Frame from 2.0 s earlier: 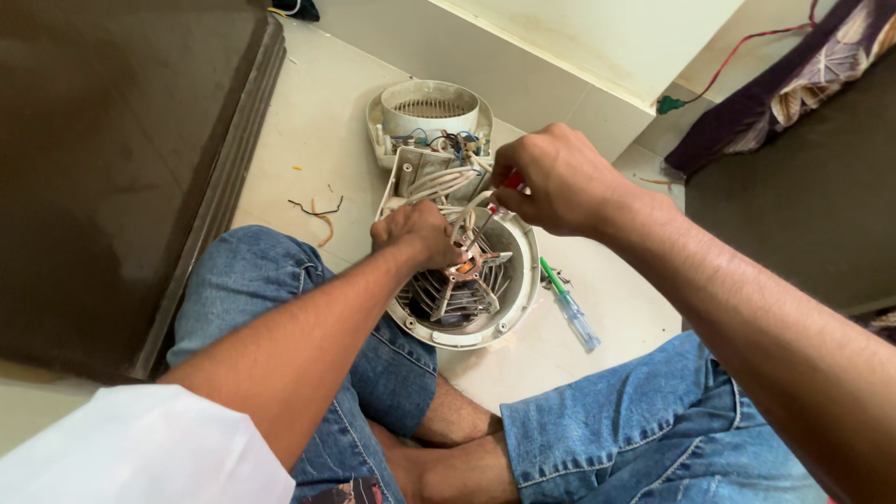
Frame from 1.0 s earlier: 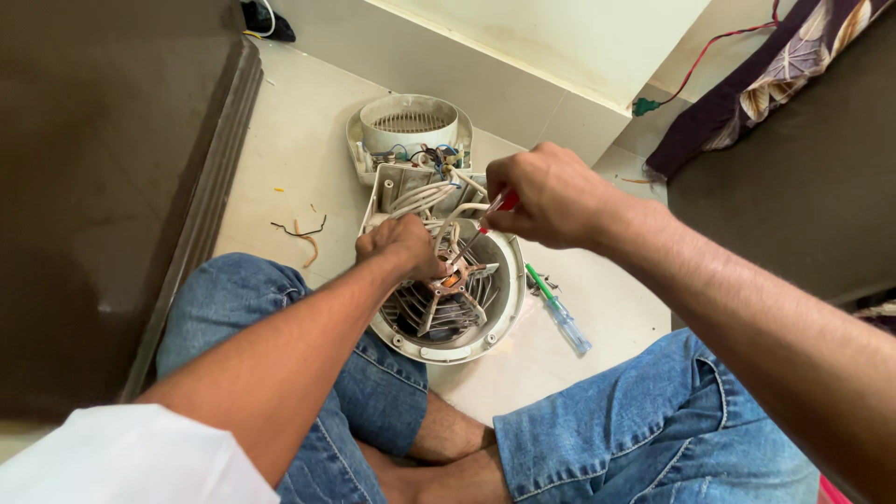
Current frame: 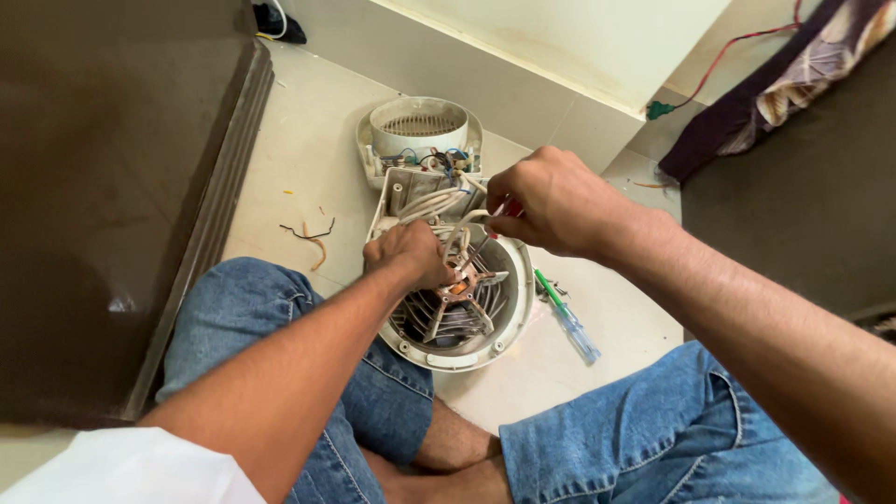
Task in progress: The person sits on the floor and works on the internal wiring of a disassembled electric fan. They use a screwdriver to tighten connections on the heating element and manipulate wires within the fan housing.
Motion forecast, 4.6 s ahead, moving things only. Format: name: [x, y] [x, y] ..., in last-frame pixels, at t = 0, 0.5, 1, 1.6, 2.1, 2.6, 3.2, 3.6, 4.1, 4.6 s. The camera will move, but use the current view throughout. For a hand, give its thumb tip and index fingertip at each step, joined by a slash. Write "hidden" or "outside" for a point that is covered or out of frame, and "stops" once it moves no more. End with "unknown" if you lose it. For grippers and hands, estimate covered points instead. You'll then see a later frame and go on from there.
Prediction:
left hand: [456, 284]/[437, 263] [445, 304]/[438, 258] [442, 322]/[435, 264] stops
right hand: [494, 225]/[493, 212] [497, 227]/[509, 210] [505, 239]/[511, 217] [507, 240]/[510, 218] [498, 236]/[504, 220] [511, 242]/[533, 220] [488, 244]/[518, 230] [485, 242]/[510, 228] [486, 244]/[506, 228] [493, 247]/[514, 231]

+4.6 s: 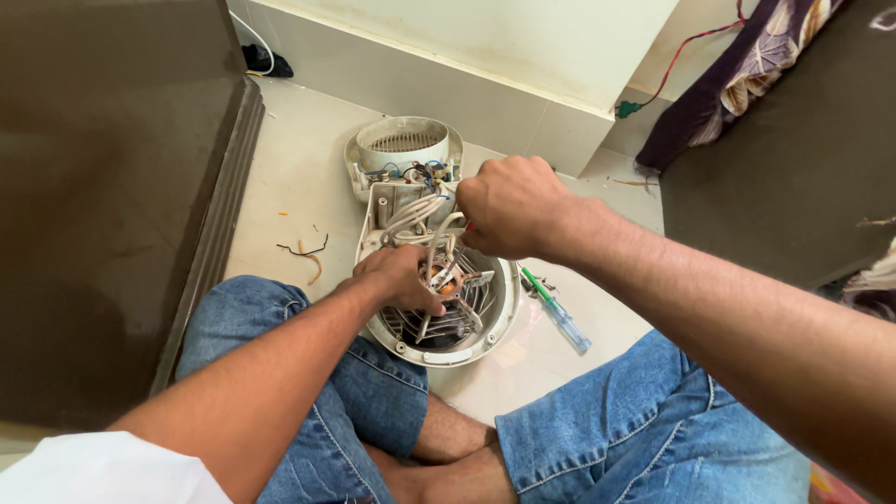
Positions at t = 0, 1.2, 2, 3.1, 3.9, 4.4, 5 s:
red-handled screwdriver: [469, 230] [609, 298] [636, 302] [591, 287] [564, 302] [565, 311] [575, 301]
green and clear tester screwdriver: [554, 309] [554, 309] [554, 309] [554, 309] [554, 309] [554, 309] [546, 278]
left hand: [440, 317]/[431, 264] [488, 238]/[491, 262] [546, 233]/[541, 218] [535, 291]/[528, 271] [530, 331]/[506, 276] [526, 326]/[523, 303] [546, 310]/[533, 283]
right hand: [472, 240]/[491, 224] [535, 232]/[564, 213] [550, 268]/[538, 273] [535, 279]/[530, 282] [511, 288]/[522, 291] [513, 294]/[527, 300] [557, 302]/[575, 293]

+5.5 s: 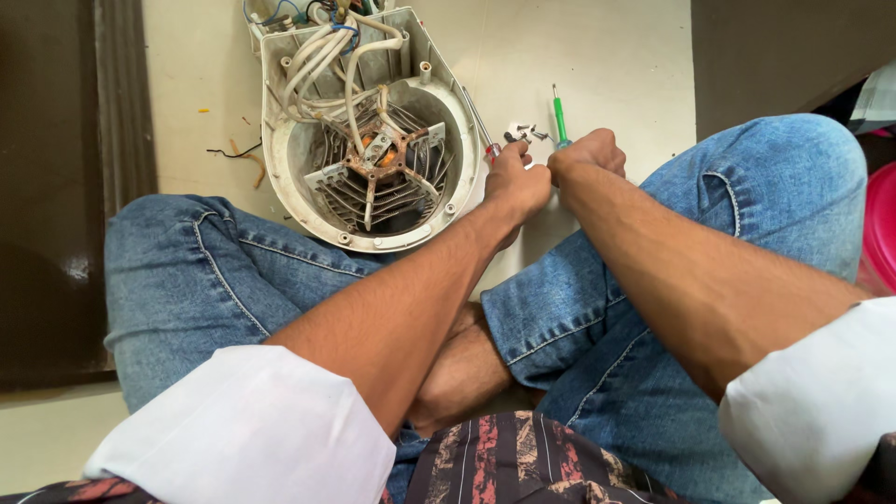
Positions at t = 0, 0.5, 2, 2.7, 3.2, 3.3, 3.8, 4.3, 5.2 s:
green and clear tester screwdriver: [563, 137] [557, 142] [512, 173] stops
white fan housing with heating element and wires: [370, 137] [370, 137] [370, 137] [370, 137] [370, 137] [370, 137] [370, 137] [370, 137] [372, 165]
small metal screw: hidden hidden hidden [502, 118] [462, 139] [459, 142] [449, 149] [432, 157] hidden
left hand: [537, 171]/[522, 145] [536, 173]/[526, 148] [531, 157]/[510, 129] [498, 120]/[499, 111] [455, 140]/[464, 136] [450, 143]/[457, 145] [443, 165]/[447, 146] [424, 159]/[436, 151] [398, 203]/[364, 156]
right hand: [555, 168]/[576, 162] [549, 172]/[575, 168] [529, 154]/[540, 149] [499, 121]/[504, 120] [466, 147]/[468, 137] [462, 154]/[465, 144] [454, 163]/[459, 147] [433, 169]/[436, 156] [409, 166]/[401, 152]

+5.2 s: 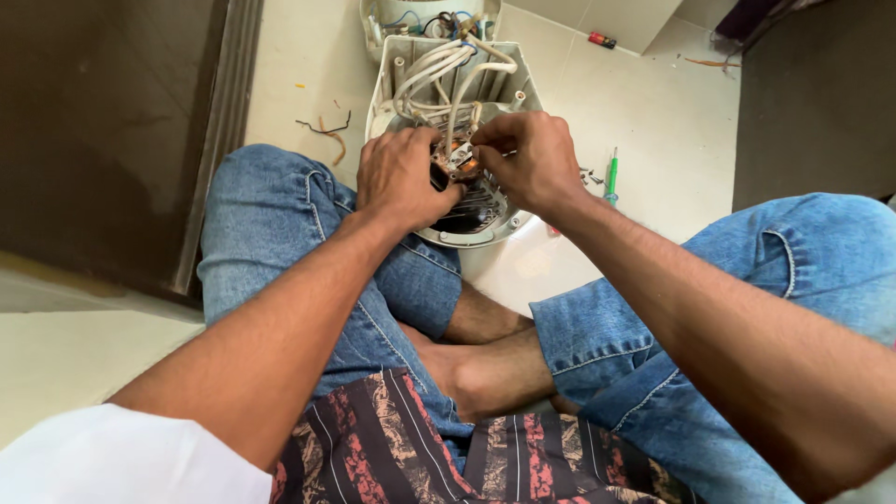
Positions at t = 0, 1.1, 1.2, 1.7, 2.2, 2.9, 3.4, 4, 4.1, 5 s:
right hand: [482, 152]/[477, 138] [472, 154]/[457, 148] [470, 155]/[458, 147] [468, 154]/[456, 149] [463, 153]/[460, 154] [469, 155]/[458, 146] [454, 152]/[463, 151] [469, 155]/[461, 147] [462, 156]/[464, 149] [462, 157]/[467, 152]

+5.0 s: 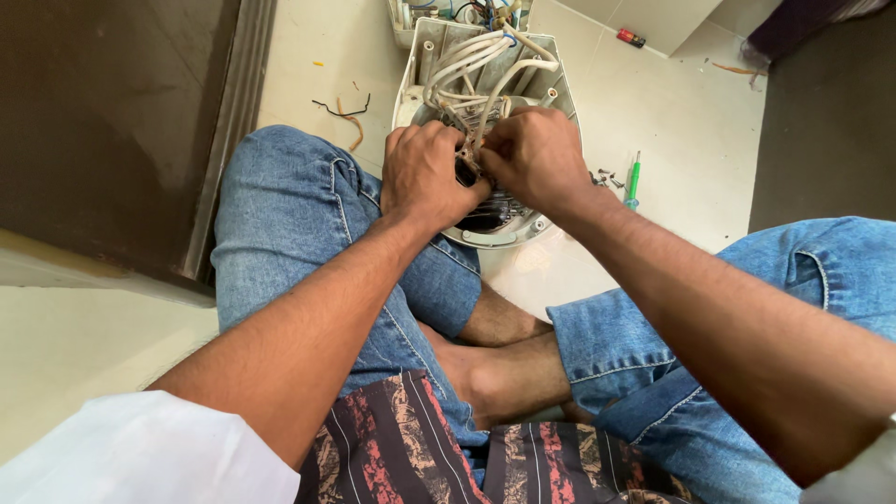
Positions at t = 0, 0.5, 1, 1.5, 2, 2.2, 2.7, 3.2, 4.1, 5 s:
red-handled screwdriver: [575, 225] [575, 225] [575, 225] [575, 225] [575, 225] [575, 225] [575, 225] [575, 225] [623, 196] [648, 168]
left hand: [485, 181]/[460, 146] [483, 180]/[461, 145] [482, 180]/[461, 146] [484, 182]/[456, 151] [481, 185]/[456, 135] [490, 155]/[465, 106] [596, 128]/[597, 144] [573, 125]/[559, 139] [607, 167]/[609, 194] [621, 149]/[609, 163]
right hand: [489, 156]/[494, 152] [490, 155]/[490, 149] [497, 159]/[491, 147] [482, 157]/[493, 153] [493, 166]/[497, 143] [553, 149]/[556, 134] [661, 132]/[636, 150] [654, 144]/[607, 168] [604, 184]/[607, 195] [636, 186]/[628, 170]

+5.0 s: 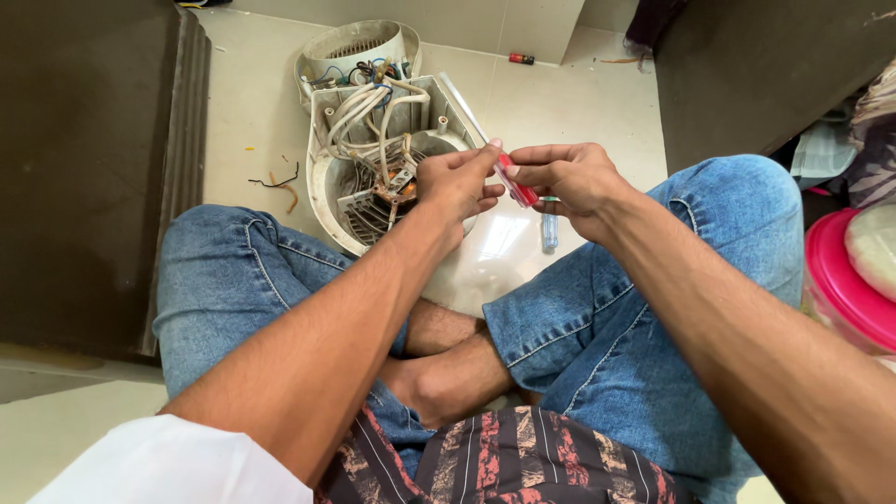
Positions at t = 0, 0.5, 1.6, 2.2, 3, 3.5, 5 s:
red-handled screwdriver: [498, 158] [466, 137] [338, 123] [308, 125] [301, 130] [305, 141] [295, 138]
left hand: [495, 146]/[496, 160] [477, 129]/[493, 143] [388, 199]/[380, 185] [379, 200]/[381, 184] [383, 191]/[376, 184] [390, 203]/[378, 188] [388, 201]/[378, 189]
right hand: [517, 174]/[511, 162] [508, 113]/[508, 122] [400, 94]/[403, 61] [366, 104]/[378, 77] [331, 97]/[380, 93] [354, 109]/[388, 86] [316, 105]/[401, 104]

